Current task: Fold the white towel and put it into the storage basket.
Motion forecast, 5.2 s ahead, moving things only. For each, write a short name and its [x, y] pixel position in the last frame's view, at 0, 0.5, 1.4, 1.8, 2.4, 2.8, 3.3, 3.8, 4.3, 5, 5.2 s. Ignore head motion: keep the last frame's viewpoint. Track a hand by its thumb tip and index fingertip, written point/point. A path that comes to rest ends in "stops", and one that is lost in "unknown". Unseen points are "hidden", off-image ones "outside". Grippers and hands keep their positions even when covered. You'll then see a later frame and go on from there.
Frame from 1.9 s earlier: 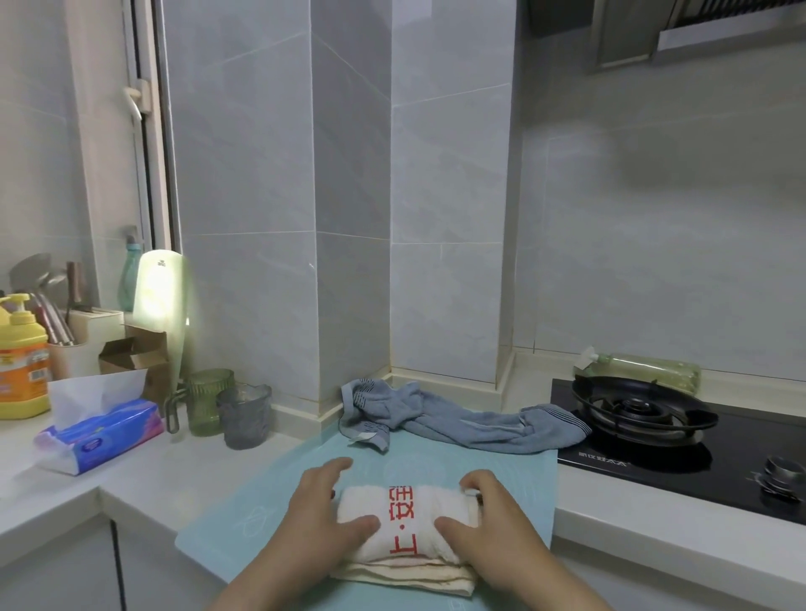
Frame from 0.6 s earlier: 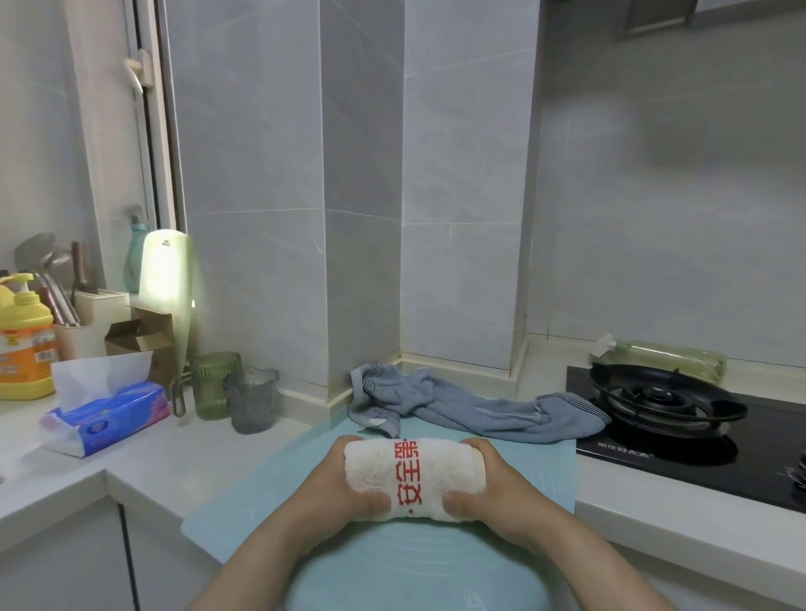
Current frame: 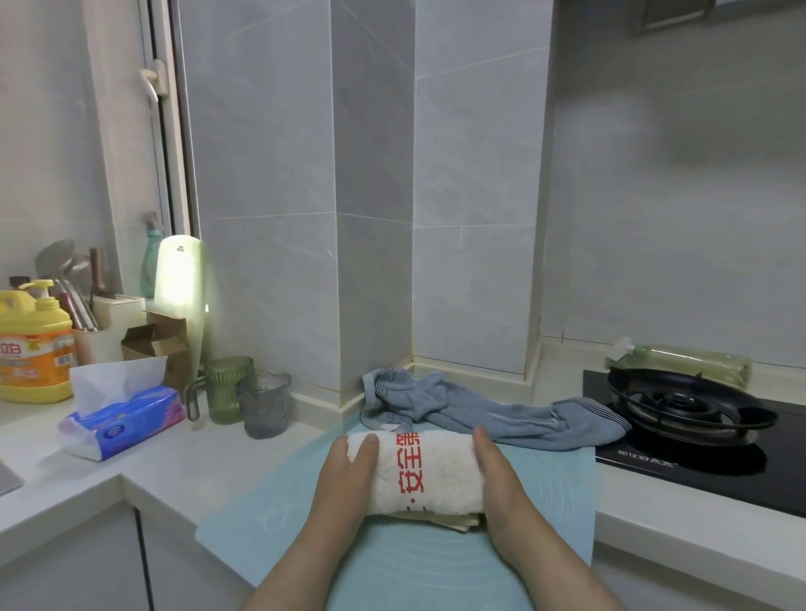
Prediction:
white towel with red characters: [419, 474] [416, 481] [417, 489] [415, 493] [418, 481] [419, 448] [591, 290] outside outside outside outside
left hand: [370, 437]/[376, 440] [361, 430]/[371, 445] [353, 429]/[366, 463] [348, 434]/[360, 468] [361, 431]/[367, 473] [369, 412]/[375, 453] [572, 256]/[547, 293] outside outside outside outside
right hand: [461, 439]/[445, 446] [451, 428]/[459, 464] [471, 433]/[479, 472] [468, 437]/[480, 475] [468, 447]/[470, 468] [427, 406]/[447, 432] [637, 311]/[630, 299] outside outside outside outside

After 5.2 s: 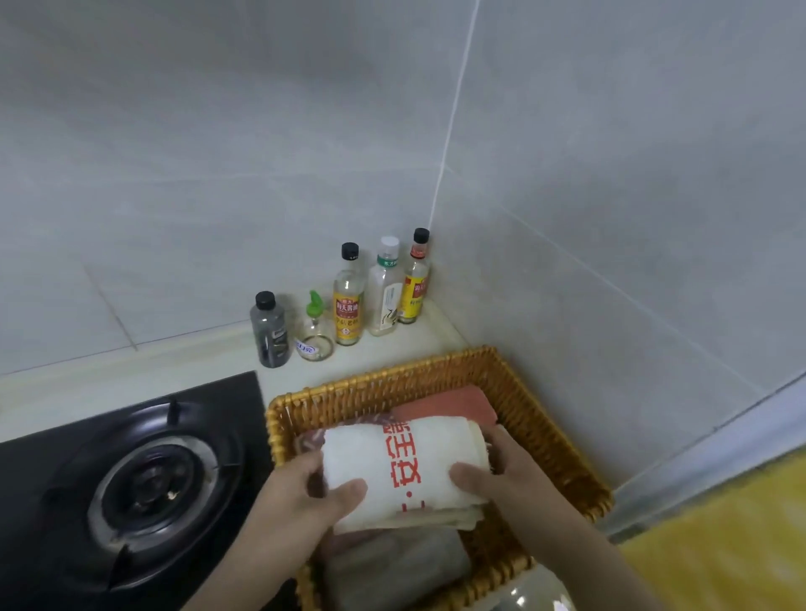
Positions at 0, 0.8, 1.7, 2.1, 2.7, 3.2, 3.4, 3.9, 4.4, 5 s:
white towel with red characters: [404, 472] [495, 480] [504, 509] [506, 509] [504, 512] [505, 511] [510, 509] [507, 511] [511, 510] [505, 512]
left hand: [363, 482]/[355, 458] [464, 499]/[446, 485] [478, 518]/[469, 505] [480, 517]/[470, 504] [474, 506]/[461, 514] [478, 510]/[462, 504] [476, 460]/[454, 426] [480, 466]/[449, 427] [502, 492]/[452, 430] [494, 503]/[451, 435]
right hand: [444, 468]/[455, 427] [523, 469]/[507, 429] [534, 492]/[504, 462] [538, 505]/[508, 483] [524, 496]/[507, 489] [525, 490]/[510, 485] [518, 481]/[507, 478] [476, 465]/[463, 427] [478, 433]/[466, 404] [472, 435]/[461, 415]

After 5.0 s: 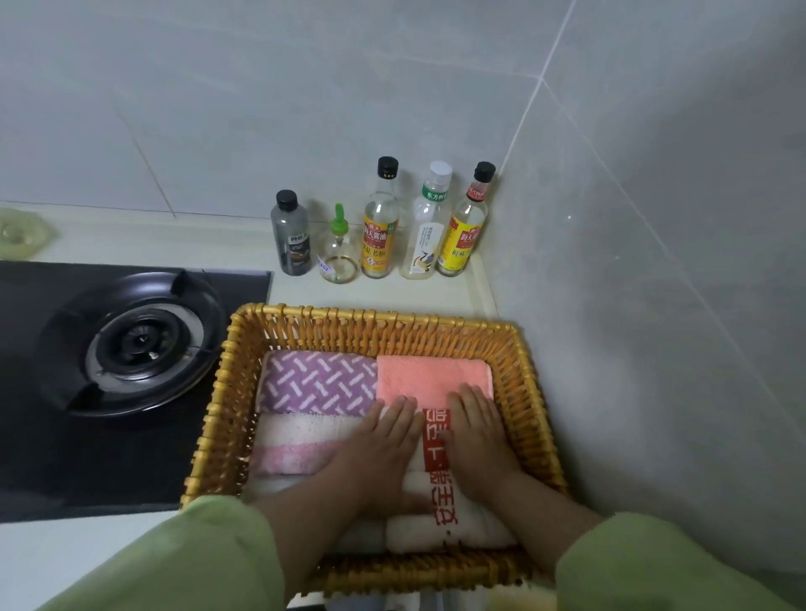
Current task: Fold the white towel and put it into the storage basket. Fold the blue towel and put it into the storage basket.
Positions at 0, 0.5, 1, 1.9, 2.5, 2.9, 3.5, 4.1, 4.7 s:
left hand: [437, 498]/[425, 408] [429, 536]/[431, 533] [425, 521]/[430, 518] [412, 530]/[413, 413] [365, 479]/[379, 409] [90, 424]/[124, 365] outside unknown
right hand: [442, 417]/[450, 392] [465, 496]/[461, 513] [460, 498]/[450, 493] [436, 431]/[455, 394] [422, 409]/[435, 381] [286, 380]/[267, 374] [36, 491]/outside outside outside

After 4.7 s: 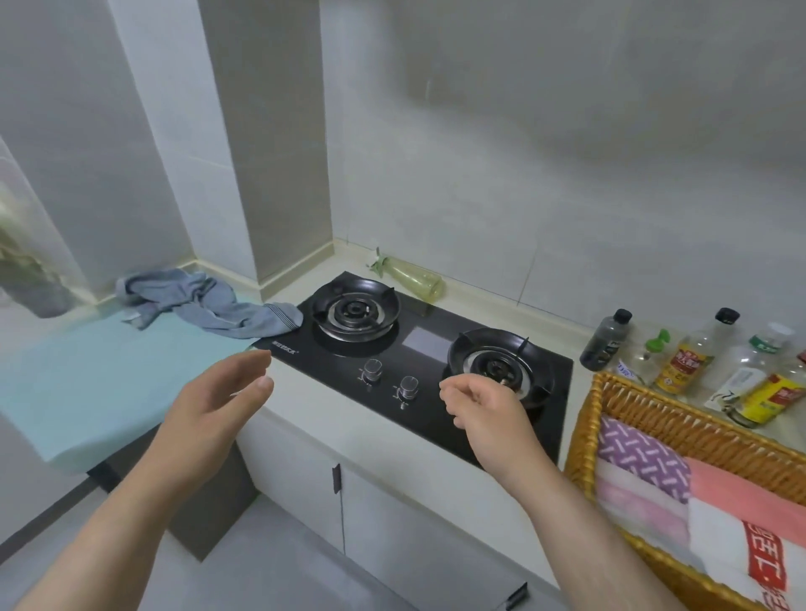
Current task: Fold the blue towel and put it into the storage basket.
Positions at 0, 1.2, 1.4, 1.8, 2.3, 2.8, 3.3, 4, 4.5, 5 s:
blue towel with dark stripes: [205, 305] [205, 305] [205, 305] [205, 305] [211, 309] [174, 296] [137, 321] [151, 341] [144, 345] [172, 356]
left hand: [267, 380]/[275, 350] [101, 302]/[113, 293] [120, 288]/[122, 283] [127, 293]/[131, 292] [143, 298]/[150, 306] [127, 306]/[126, 312] [130, 292]/[128, 292] [117, 373]/[126, 373] [78, 300]/[80, 292] [97, 299]/[99, 300]
right hand: [446, 388]/[432, 391] [227, 312]/[219, 310] [221, 298]/[213, 298] [206, 289]/[201, 289] [207, 321]/[213, 322] [151, 283]/[149, 291] [109, 251]/[104, 239] [127, 269]/[134, 259] [170, 287]/[170, 292] [188, 316]/[183, 317]

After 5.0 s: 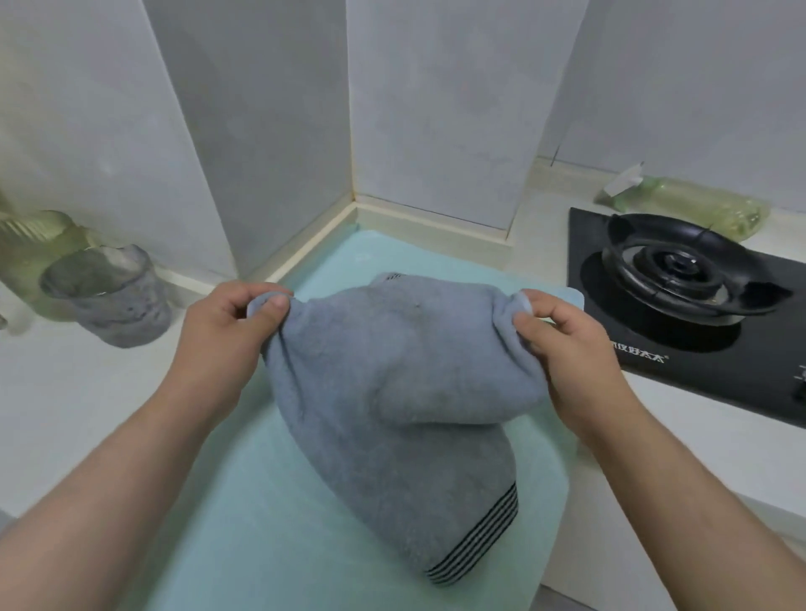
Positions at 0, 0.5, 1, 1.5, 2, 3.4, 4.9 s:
blue towel with dark stripes: [409, 391] [407, 365] [399, 325] [428, 340] [403, 434] [386, 401] [375, 479]
left hand: [286, 295]/[295, 297] [243, 277]/[256, 279] outside unknown
right hand: [512, 315]/[501, 317] [561, 274]/[568, 284] outside unknown

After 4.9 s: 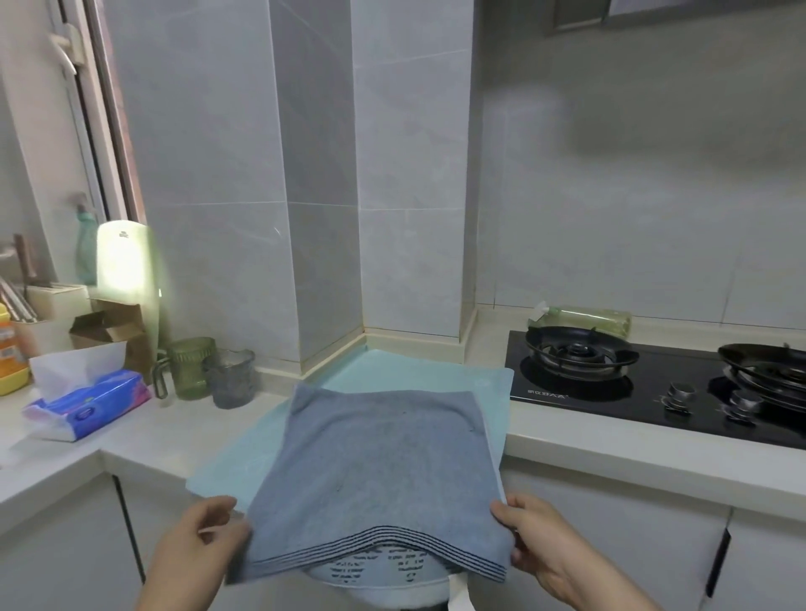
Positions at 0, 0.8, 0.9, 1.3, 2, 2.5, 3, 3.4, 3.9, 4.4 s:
blue towel with dark stripes: [380, 479] [379, 479] [378, 481] [381, 479] [384, 467] [402, 439] [398, 434] [396, 430] [397, 429] [395, 447]
left hand: [251, 529]/[244, 516] [255, 518]/[269, 505] [260, 508]/[272, 503] [291, 438]/[290, 448] [318, 394]/[323, 390] [335, 363]/[338, 361] [285, 448]/[277, 454] [291, 467]/[282, 467] [277, 438]/[268, 443] [260, 467]/[261, 479]
right hand: [491, 510]/[484, 515] [496, 507]/[483, 510] [495, 493]/[481, 495] [476, 431]/[464, 430] [459, 395]/[462, 395] [467, 371]/[471, 372] [504, 464]/[502, 466] [501, 469]/[501, 479] [506, 467]/[500, 467] [514, 541]/[510, 536]

